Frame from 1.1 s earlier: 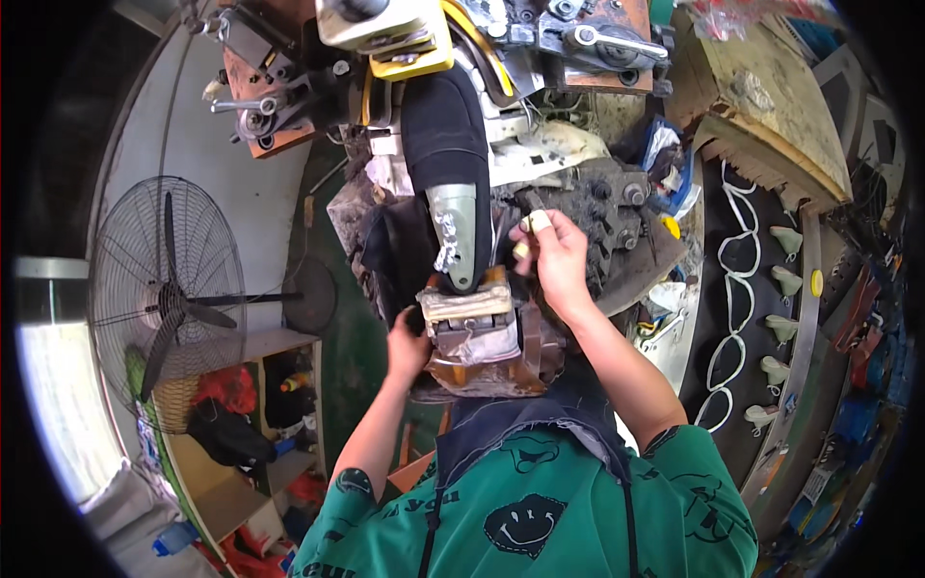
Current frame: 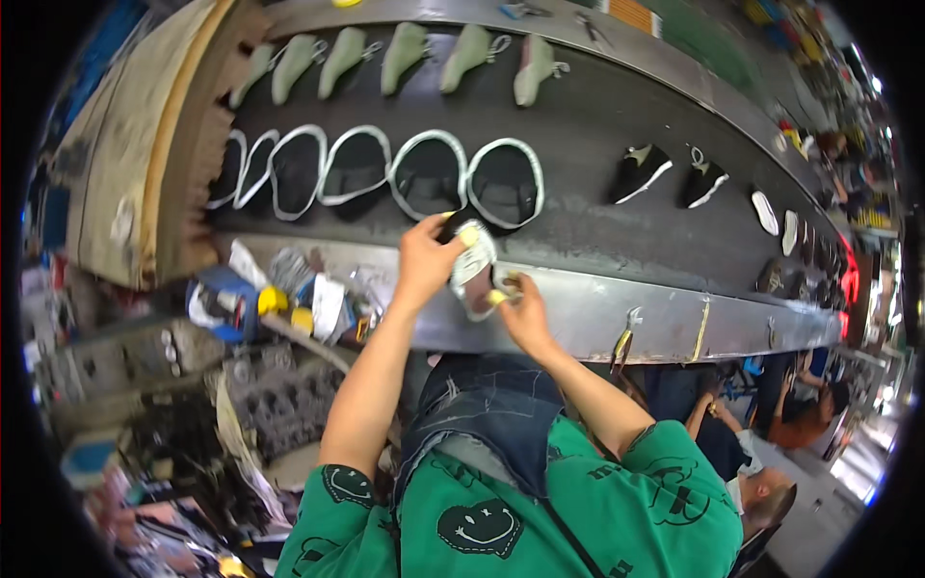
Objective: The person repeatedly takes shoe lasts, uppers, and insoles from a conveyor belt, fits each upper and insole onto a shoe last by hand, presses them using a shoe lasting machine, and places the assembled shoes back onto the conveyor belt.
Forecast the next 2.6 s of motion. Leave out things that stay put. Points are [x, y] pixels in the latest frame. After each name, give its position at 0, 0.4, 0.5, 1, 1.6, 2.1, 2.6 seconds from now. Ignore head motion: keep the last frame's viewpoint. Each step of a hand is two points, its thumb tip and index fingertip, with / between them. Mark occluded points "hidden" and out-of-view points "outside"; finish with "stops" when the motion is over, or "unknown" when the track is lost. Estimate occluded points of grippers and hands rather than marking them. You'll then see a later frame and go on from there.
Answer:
black shoe on a green last: [471, 266] [599, 159] stops
green shoe last with insole: [533, 68] [533, 68] [533, 68] [518, 123] [422, 267] [345, 373] [294, 488]
black shoe upper with white edging: [504, 184] [522, 191] [519, 193] [548, 225] [420, 246] [304, 347] [264, 467]
left hand: [466, 236]/[457, 221] [538, 144]/[534, 142] [538, 116]/[528, 108] [503, 140]/[493, 132] [337, 252]/[350, 249] [224, 363]/[227, 355] [213, 498]/[218, 494]
right hand: [491, 304]/[506, 275] [523, 230]/[528, 220] [513, 231]/[520, 217] [536, 256]/[537, 243] [499, 220]/[486, 222] [362, 331]/[356, 336] [252, 460]/[257, 461]

